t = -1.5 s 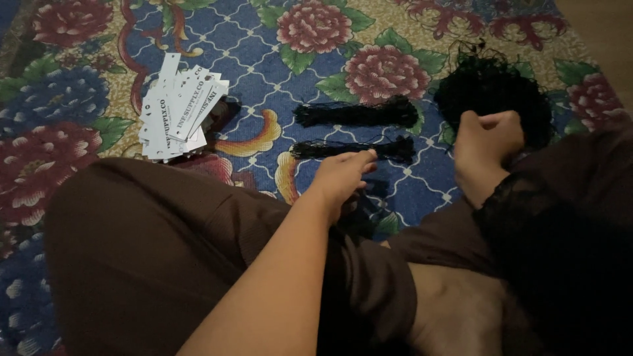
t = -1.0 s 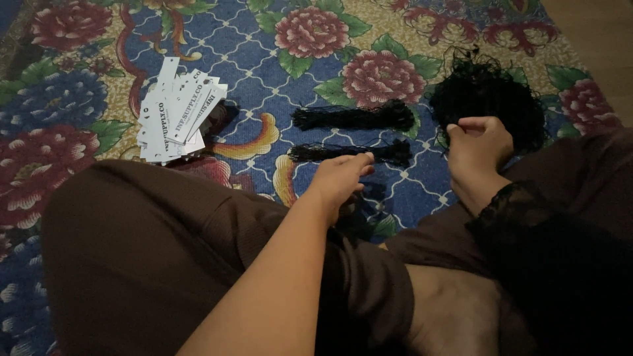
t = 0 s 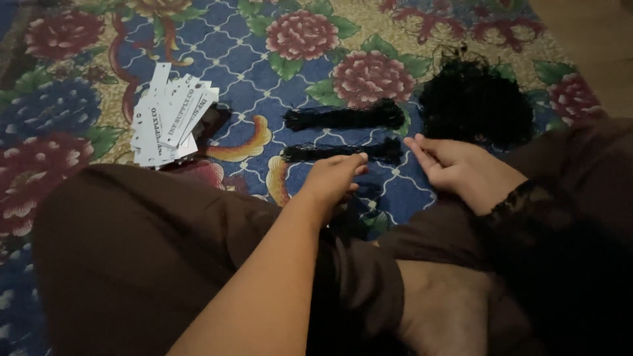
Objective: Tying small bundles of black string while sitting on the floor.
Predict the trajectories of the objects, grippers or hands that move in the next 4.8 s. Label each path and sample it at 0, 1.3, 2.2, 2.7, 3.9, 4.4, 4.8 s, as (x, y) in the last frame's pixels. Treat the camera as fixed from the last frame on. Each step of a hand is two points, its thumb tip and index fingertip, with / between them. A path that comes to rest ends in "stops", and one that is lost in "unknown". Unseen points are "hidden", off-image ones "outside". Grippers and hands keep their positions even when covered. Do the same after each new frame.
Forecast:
black string strand: (411, 144) (421, 149) (431, 133) (369, 139) (342, 115) (328, 151) (336, 150)
left hand: (364, 161)/(361, 169) (415, 133)/(410, 153) (383, 123)/(384, 132) (306, 140)/(305, 145) (287, 112)/(290, 109) (270, 143)/(277, 150) (271, 148)/(278, 158)
right hand: (433, 139)/(430, 139) (411, 150)/(428, 141) (471, 144)/(480, 132) (428, 144)/(427, 136) (396, 130)/(384, 120) (384, 151)/(391, 148) (394, 144)/(396, 141)

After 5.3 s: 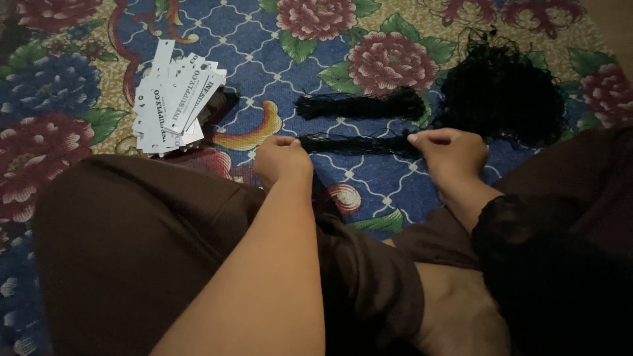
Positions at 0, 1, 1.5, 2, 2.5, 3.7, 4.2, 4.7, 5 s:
left hand: (296, 144)/(295, 147) (292, 146)/(283, 149) (292, 145)/(284, 146) (299, 145)/(291, 143) (306, 146)/(297, 143) (308, 147)/(297, 144) (320, 147)/(309, 142) (323, 153)/(314, 146) (333, 151)/(325, 144)
right hand: (416, 141)/(421, 137) (455, 126)/(460, 117) (475, 126)/(468, 131) (439, 127)/(437, 118) (436, 134)/(448, 128) (460, 133)/(464, 124) (456, 125)/(456, 118) (449, 138)/(450, 122) (453, 125)/(450, 118)

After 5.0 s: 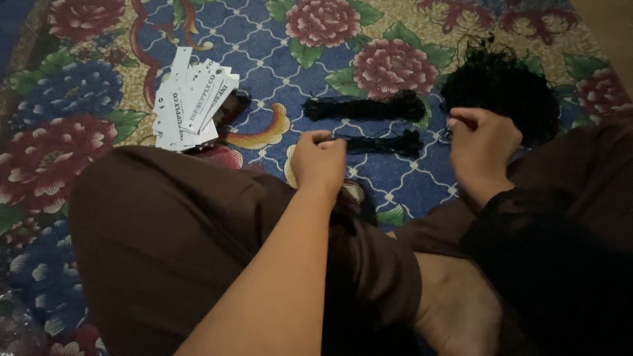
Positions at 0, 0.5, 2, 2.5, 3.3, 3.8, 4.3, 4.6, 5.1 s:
black string strand: (448, 123) (441, 131) (442, 137) (440, 153) (377, 170) (376, 165) (377, 163) (365, 150) (347, 143)
left hand: (341, 147)/(332, 141) (449, 144)/(448, 157) (426, 137)/(439, 140) (438, 154)/(439, 161) (370, 162)/(378, 171) (367, 150)/(375, 154) (369, 150)/(373, 151) (341, 139)/(344, 136) (290, 145)/(297, 133)
right hand: (456, 124)/(454, 117) (451, 132)/(446, 128) (456, 127)/(451, 137) (459, 114)/(440, 122) (476, 119)/(468, 113) (455, 129)/(476, 122) (379, 167)/(377, 173) (385, 158)/(382, 165) (398, 146)/(395, 150)

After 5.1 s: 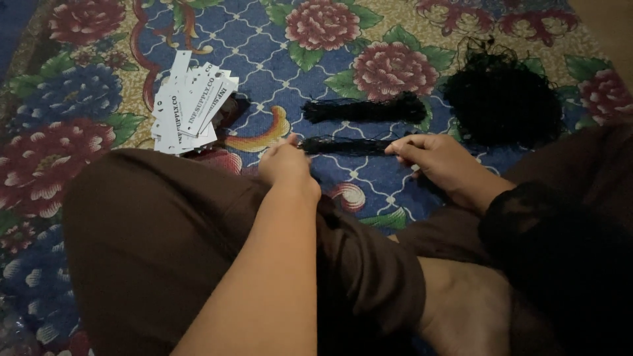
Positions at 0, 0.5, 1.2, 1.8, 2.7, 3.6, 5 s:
black string strand: (344, 144) (353, 136) (357, 142) hidden hidden hidden hidden
black string strand: hidden hidden hidden hidden (460, 124) (410, 133) (402, 144)
left hand: (287, 147)/(294, 134) (287, 138)/(283, 133) (295, 145)/(295, 147) (299, 144)/(283, 151) (330, 147)/(316, 148) (364, 138)/(353, 144) (396, 129)/(399, 131)
right hand: (396, 147)/(393, 151) (411, 135)/(419, 137) (418, 139)/(425, 140) (449, 131)/(457, 138) (469, 128)/(459, 134) (428, 131)/(420, 129) (409, 148)/(404, 148)

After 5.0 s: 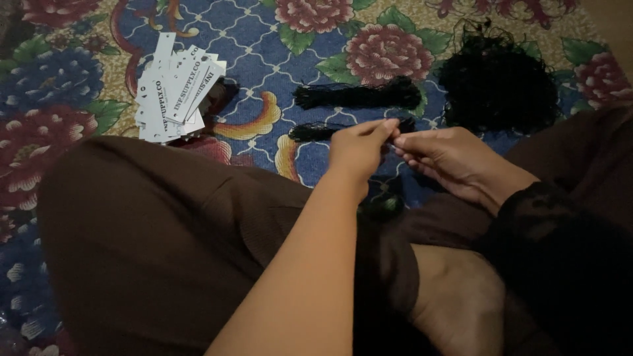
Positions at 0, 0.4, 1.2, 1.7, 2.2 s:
black string strand: (395, 136) (383, 128) (366, 109) (360, 123) (354, 127)
left hand: (389, 121)/(392, 122) (348, 121)/(368, 125) (298, 99)/(309, 98) (293, 119)/(295, 120) (297, 126)/(292, 125)
right hand: (401, 140)/(397, 140) (410, 136)/(405, 131) (428, 123)/(426, 118) (424, 124)/(429, 122) (415, 125)/(424, 123)

